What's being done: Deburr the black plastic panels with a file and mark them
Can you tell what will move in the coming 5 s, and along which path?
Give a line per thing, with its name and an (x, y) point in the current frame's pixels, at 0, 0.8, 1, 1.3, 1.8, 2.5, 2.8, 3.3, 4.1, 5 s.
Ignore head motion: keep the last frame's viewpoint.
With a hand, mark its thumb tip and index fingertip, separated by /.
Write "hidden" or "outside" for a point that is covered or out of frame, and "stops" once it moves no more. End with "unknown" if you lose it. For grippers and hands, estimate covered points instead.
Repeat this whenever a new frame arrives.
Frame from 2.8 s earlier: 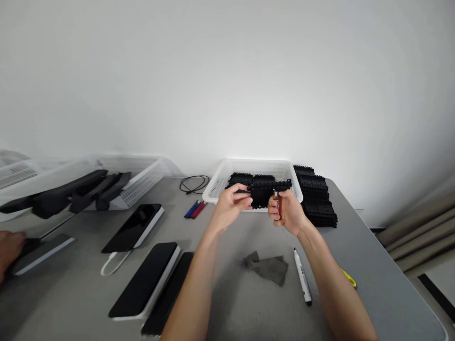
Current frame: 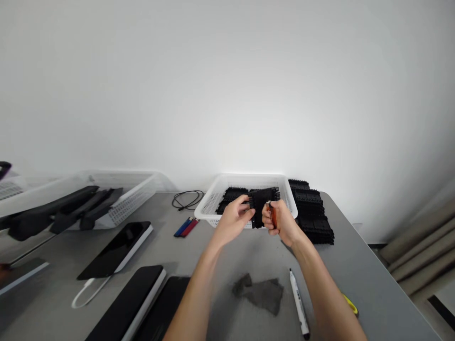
black plastic panel: (262, 202) (263, 203) (262, 203) (261, 204) (251, 194) (261, 202) (264, 197) (273, 201) (263, 199) (256, 189)
orange lighter: (273, 215) (273, 215) (275, 214) (273, 214) (283, 202) (292, 197) (270, 217) (267, 220) (283, 209) (293, 198)
left hand: (257, 210)/(256, 203) (258, 213)/(260, 208) (256, 212)/(257, 205) (255, 213)/(258, 207) (247, 201)/(242, 194) (248, 204)/(245, 201) (250, 205)/(247, 200) (257, 209)/(257, 206) (249, 205)/(246, 203) (249, 204)/(239, 199)
right hand: (269, 204)/(269, 215) (273, 206)/(271, 214) (276, 203)/(274, 212) (272, 205)/(271, 213) (268, 200)/(277, 205) (280, 199)/(286, 198) (266, 204)/(266, 216) (266, 212)/(265, 220) (284, 202)/(284, 208) (276, 195)/(285, 197)

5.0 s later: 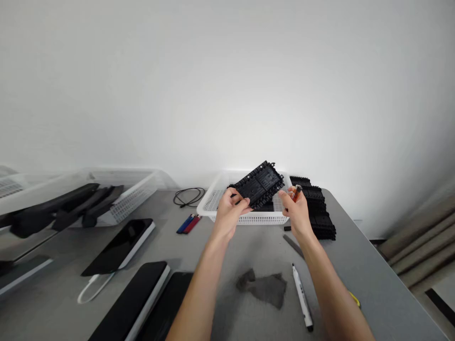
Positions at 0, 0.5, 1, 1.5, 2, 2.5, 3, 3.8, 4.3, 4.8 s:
black plastic panel: (259, 185) (269, 196) (266, 198) (271, 197) (268, 199) (265, 197) (261, 191) (269, 188) (271, 188) (277, 192)
orange lighter: (296, 194) (295, 196) (295, 198) (276, 211) (281, 207) (282, 208) (278, 215) (300, 191) (272, 216) (272, 217)
left hand: (252, 200)/(241, 195) (256, 196)/(259, 192) (256, 205)/(255, 198) (263, 211)/(263, 204) (260, 209)/(260, 203) (258, 205)/(256, 198) (255, 196)/(254, 187) (258, 200)/(252, 189) (259, 203)/(254, 194) (261, 206)/(260, 195)

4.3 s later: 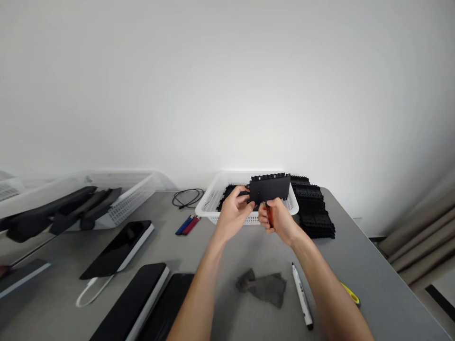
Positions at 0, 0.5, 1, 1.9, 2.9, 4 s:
black plastic panel: (269, 188) (274, 191) (265, 188) (251, 182) (257, 187) (268, 198)
orange lighter: (270, 215) (270, 217) (280, 209) (278, 200) (268, 262) (268, 262)
flat file with yellow-black handle: (348, 292) (348, 292) (348, 292) (348, 292) (310, 268) (317, 278)
left hand: (257, 203)/(252, 193) (259, 206)/(258, 194) (251, 200)/(247, 191) (242, 196)/(235, 188) (247, 201)/(243, 191) (255, 209)/(249, 201)
right hand: (266, 203)/(266, 213) (267, 208)/(267, 215) (279, 196)/(279, 207) (274, 201)/(277, 207) (322, 281)/(318, 278) (330, 282)/(325, 274)

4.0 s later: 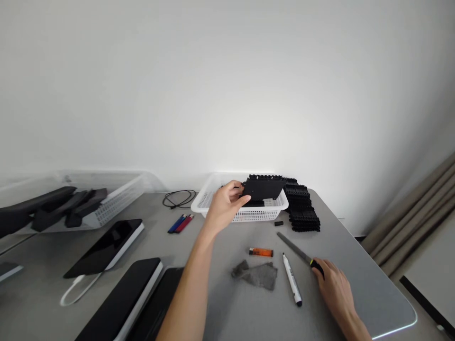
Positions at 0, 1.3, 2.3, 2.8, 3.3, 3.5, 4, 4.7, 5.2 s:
black plastic panel: (262, 188) (266, 187) (258, 194) (258, 194) (256, 192) stops
flat file with yellow-black handle: (304, 257) (300, 173) (263, 191) (264, 191) (271, 185) (279, 182) (276, 182) (286, 178) (287, 179)
left hand: (251, 196)/(245, 191) (256, 189)/(248, 173) (249, 195)/(244, 186) stops
right hand: (316, 267)/(313, 262) (282, 190)/(289, 191) (265, 198)/(282, 208) (267, 197)/(286, 207) (275, 192)/(294, 204) (280, 190)/(298, 202) (280, 189)/(299, 202) (287, 185)/(303, 199) (287, 186)/(303, 199)

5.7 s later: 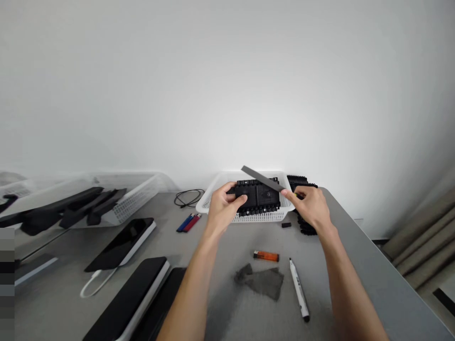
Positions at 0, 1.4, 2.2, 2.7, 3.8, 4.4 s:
flat file with yellow-black handle: (274, 186) (288, 173) (269, 183) (267, 184) (271, 183) (273, 182)
right hand: (282, 191)/(303, 205) (291, 185)/(301, 200) (278, 190)/(282, 204) (279, 190)/(285, 204) (280, 189)/(286, 201) (272, 194)/(280, 203)

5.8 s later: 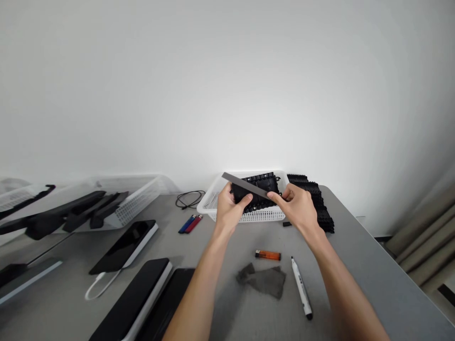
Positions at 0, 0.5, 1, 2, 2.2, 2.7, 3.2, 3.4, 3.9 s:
black plastic panel: (256, 191) (257, 193) (256, 192) (252, 191) (253, 191) (252, 191) (255, 193) (264, 194) (259, 202)
flat file with yellow-black handle: (259, 191) (260, 192) (267, 186) (281, 180) (274, 182) (281, 180) (278, 176) (287, 171) (278, 173)
left hand: (254, 194)/(245, 183) (256, 195)/(247, 181) (255, 194)/(245, 182) (252, 193)/(242, 182) (252, 193)/(243, 182) (252, 193)/(242, 184) (255, 196)/(247, 190) (261, 198)/(253, 191) (261, 197)/(254, 189)
right hand: (272, 192)/(289, 204) (273, 191)/(291, 203) (279, 189)/(296, 200) (289, 184)/(303, 198) (285, 185)/(300, 198) (288, 184)/(302, 198) (277, 191)/(282, 194) (280, 190)/(284, 190) (280, 186)/(279, 192)

